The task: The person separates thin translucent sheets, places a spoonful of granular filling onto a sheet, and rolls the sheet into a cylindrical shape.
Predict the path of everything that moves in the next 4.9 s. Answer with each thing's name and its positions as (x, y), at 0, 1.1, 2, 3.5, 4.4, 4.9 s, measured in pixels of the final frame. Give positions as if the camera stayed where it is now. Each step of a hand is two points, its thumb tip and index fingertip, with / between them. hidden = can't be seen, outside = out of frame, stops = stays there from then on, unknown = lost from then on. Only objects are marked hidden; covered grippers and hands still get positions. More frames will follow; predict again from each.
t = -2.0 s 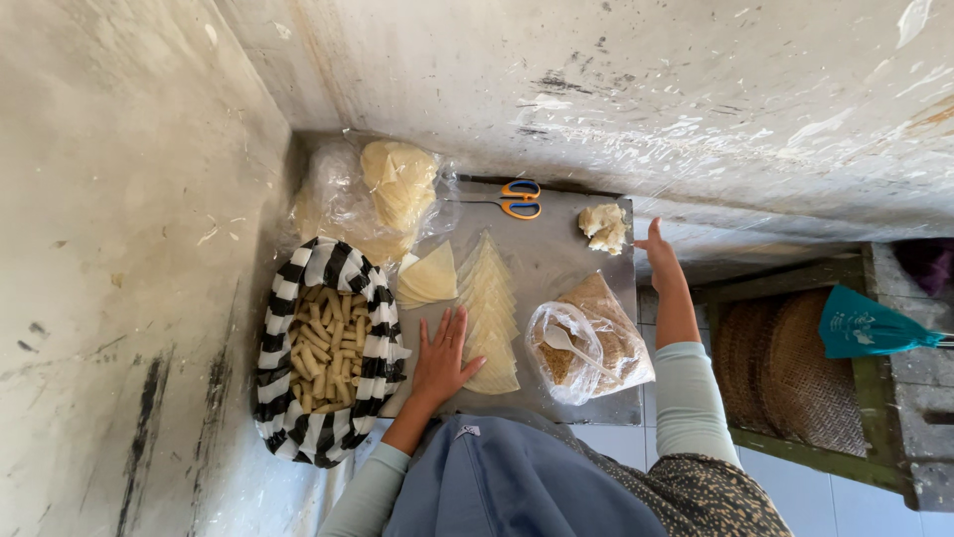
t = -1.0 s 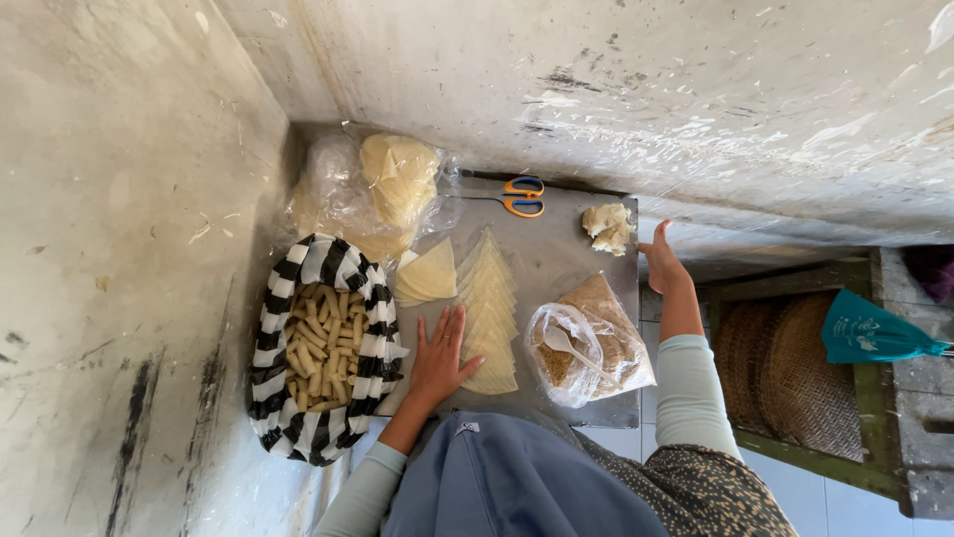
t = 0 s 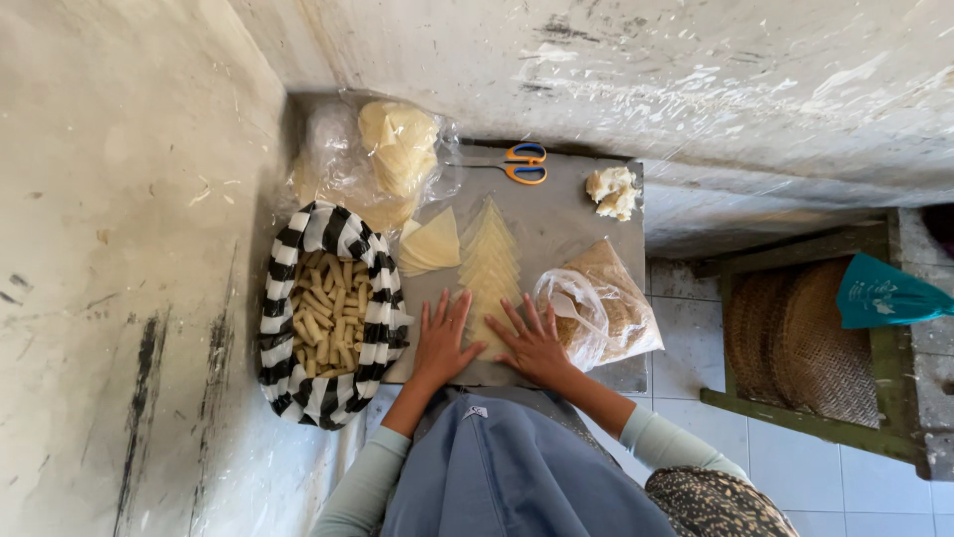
left hand: (485, 344)/(465, 294) (482, 345)/(465, 305) (477, 346)/(461, 304) (475, 356)/(460, 343) stops
right hand: (492, 357)/(487, 318) (522, 360)/(512, 325) (506, 360)/(489, 345) (596, 341)/(593, 336) (586, 346)/(575, 328) (573, 357)/(564, 340)

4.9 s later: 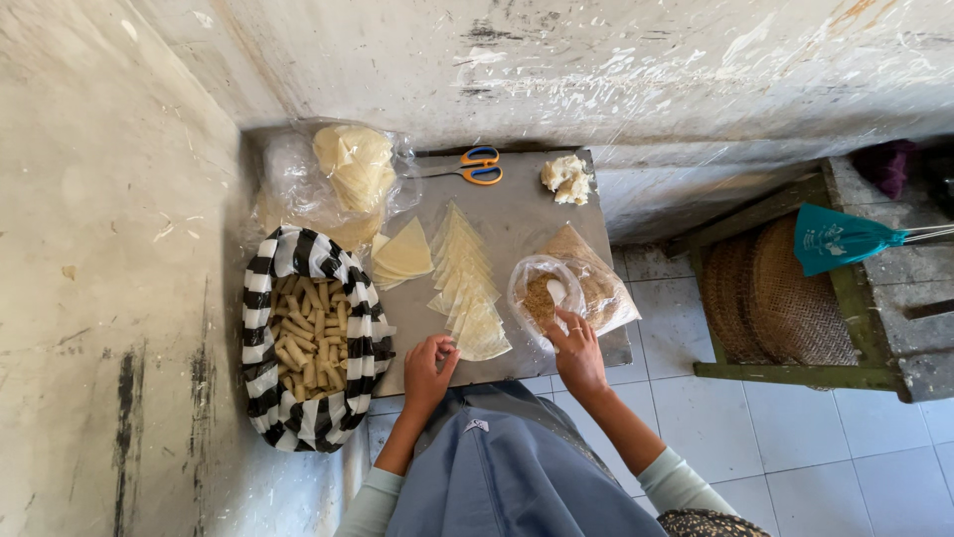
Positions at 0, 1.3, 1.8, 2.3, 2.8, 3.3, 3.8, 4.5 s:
white plastic spoon: (559, 300) (563, 299) (567, 310) (575, 306) (589, 306) (590, 305) (551, 330) (510, 350)
left hand: (459, 353)/(450, 340) (457, 353)/(450, 342) (467, 355)/(453, 342) (468, 355)/(454, 339) (473, 353)/(461, 348) (475, 354)/(462, 358) (473, 357)/(455, 358) (466, 355)/(452, 357)
right hand: (557, 337)/(546, 322) (559, 335)/(552, 325) (576, 324)/(573, 318) (599, 309)/(586, 307) (607, 318)/(598, 311) (614, 314)/(600, 310) (587, 333)/(568, 331) (532, 358)/(521, 352)

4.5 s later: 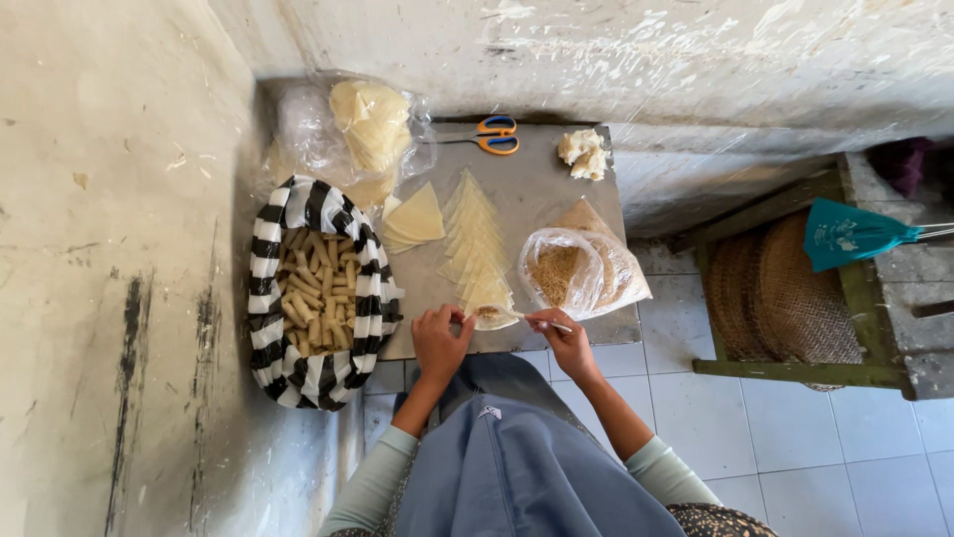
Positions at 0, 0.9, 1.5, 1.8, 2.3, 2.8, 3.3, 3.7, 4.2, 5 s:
white plastic spoon: (519, 316) (531, 313) (530, 314) (530, 313) (550, 298) (580, 264) stops
left hand: (475, 318)/(461, 319) (470, 322)/(458, 309) (471, 322)/(461, 308) (472, 321)/(461, 311) (471, 323)/(462, 302) (475, 329)/(464, 299) (475, 331)/(474, 316) (475, 327)/(476, 317) (479, 307)/(474, 307) (477, 305)/(470, 302)
right hand: (542, 324)/(530, 319) (549, 318)/(539, 315) (544, 321)/(534, 317) (544, 319)/(534, 316) (579, 301)/(564, 301) (592, 263)/(593, 249) (511, 321)/(523, 310) (494, 320)/(503, 309) (489, 309)/(495, 295) (496, 304)/(501, 303)

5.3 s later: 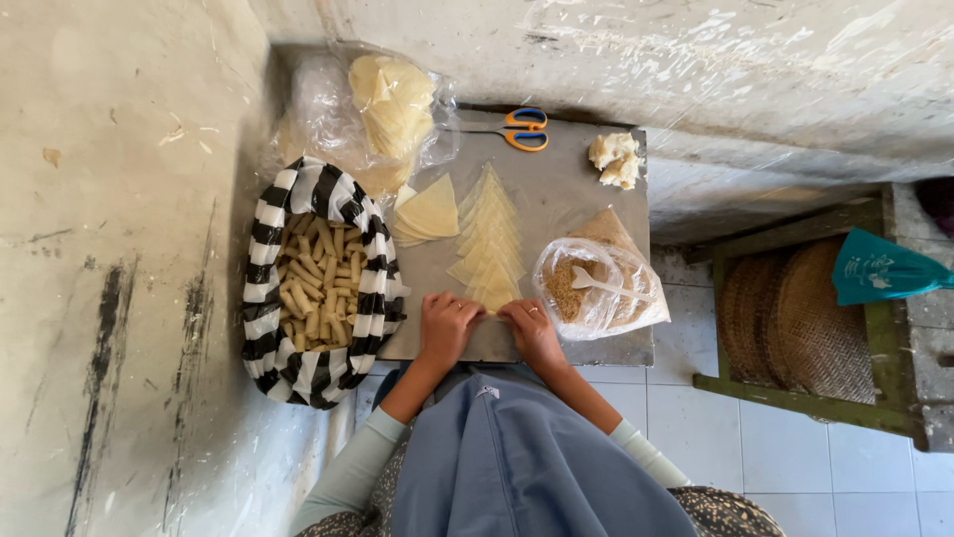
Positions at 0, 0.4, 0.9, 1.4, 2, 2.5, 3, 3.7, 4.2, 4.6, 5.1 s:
white plastic spoon: (599, 285) (599, 285) (599, 285) (599, 285) (599, 285) (599, 285) (599, 285) (612, 288) (571, 300) (520, 327) (602, 287)
thin translucent triangular sheet: (492, 306) (491, 307) (492, 311) (488, 301) (500, 276) (463, 251) (321, 290) stops
left hand: (486, 313)/(482, 309) (486, 311)/(482, 308) (484, 318)/(483, 316) (485, 307)/(478, 289) (480, 315)/(462, 287) (481, 314)/(462, 308) (484, 321)/(469, 313) (475, 317)/(463, 302) (478, 320)/(466, 297) (472, 316)/(462, 293) (480, 322)/(467, 288)
right hand: (507, 315)/(503, 311) (502, 317)/(501, 311) (505, 322)/(504, 317) (512, 328)/(496, 307) (512, 293)/(507, 266) (480, 264)/(482, 245) (644, 281)/(680, 283) (641, 286)/(623, 289) (616, 299)/(592, 304) (530, 339)/(525, 333) (629, 289)/(614, 290)

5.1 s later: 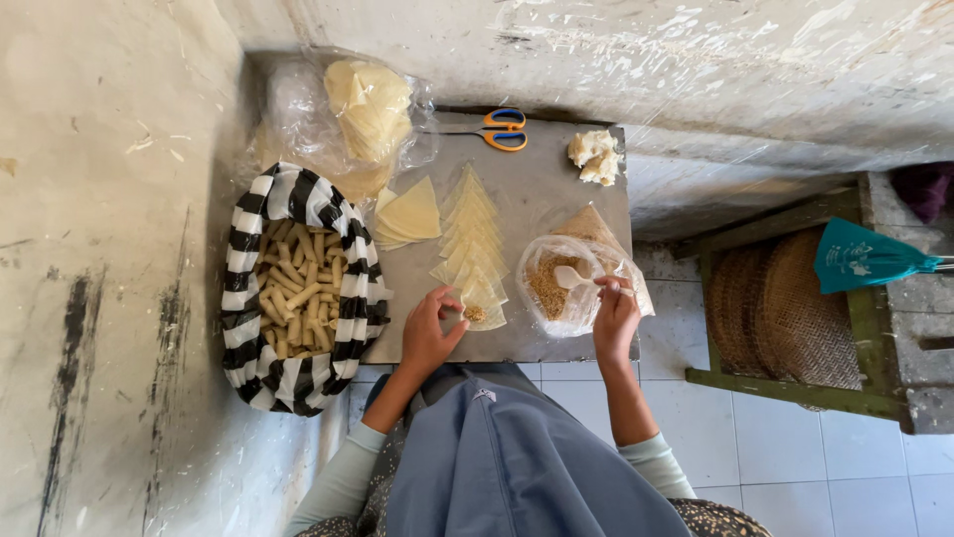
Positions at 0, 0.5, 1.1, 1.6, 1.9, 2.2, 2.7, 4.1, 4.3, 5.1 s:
thin translucent triangular sheet: (480, 306) (484, 305) (478, 298) (473, 298) (472, 301) (472, 301) (473, 300) (471, 293) (471, 295) (473, 266)
left hand: (465, 321)/(451, 288) (465, 329)/(469, 314) (465, 323)/(464, 315) (466, 310)/(462, 305) (465, 309)/(460, 306) (468, 313)/(460, 305) (468, 308)/(453, 295) (466, 301)/(458, 296) (463, 303)/(459, 298) (455, 290)/(441, 273)
right hand: (612, 282)/(598, 284) (533, 320)/(539, 313) (475, 326)/(480, 307) (476, 308)/(483, 292) (481, 308)/(485, 302) (484, 315)/(487, 307) (483, 310)/(483, 305) (483, 300)/(483, 295) (489, 306)/(482, 297) (496, 276)/(483, 241)

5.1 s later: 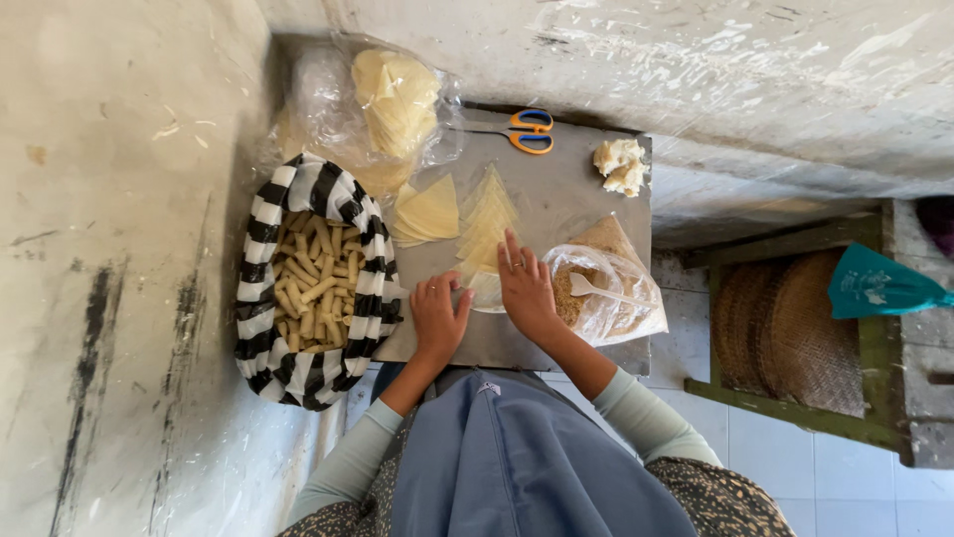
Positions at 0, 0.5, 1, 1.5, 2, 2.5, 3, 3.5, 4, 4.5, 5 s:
white plastic spoon: (598, 291) (598, 291) (598, 291) (604, 291) (613, 297) (597, 294) (520, 304) (519, 314) (518, 317) (558, 298) (607, 286)
thin translucent triangular sheet: (490, 270) (501, 266) (488, 291) (298, 262) hidden hidden hidden hidden hidden hidden hidden
left hand: (471, 293)/(458, 275) (475, 292)/(466, 279) (489, 292)/(495, 281) (317, 269)/(283, 259) (501, 341)/(494, 301) (494, 351)/(491, 321) (464, 319)/(448, 310) (470, 324)/(459, 313) (470, 326)/(462, 307) (474, 332)/(466, 309) (473, 336)/(475, 318)
right hand: (512, 282)/(503, 245) (512, 278)/(518, 254) (510, 302)/(511, 290) (651, 296)/(640, 293) (639, 297)/(625, 298) (640, 301)/(620, 300) (539, 305)/(528, 306) (542, 321)/(534, 318) (532, 321)/(523, 317) (586, 301)/(573, 301) (626, 283)/(664, 273)

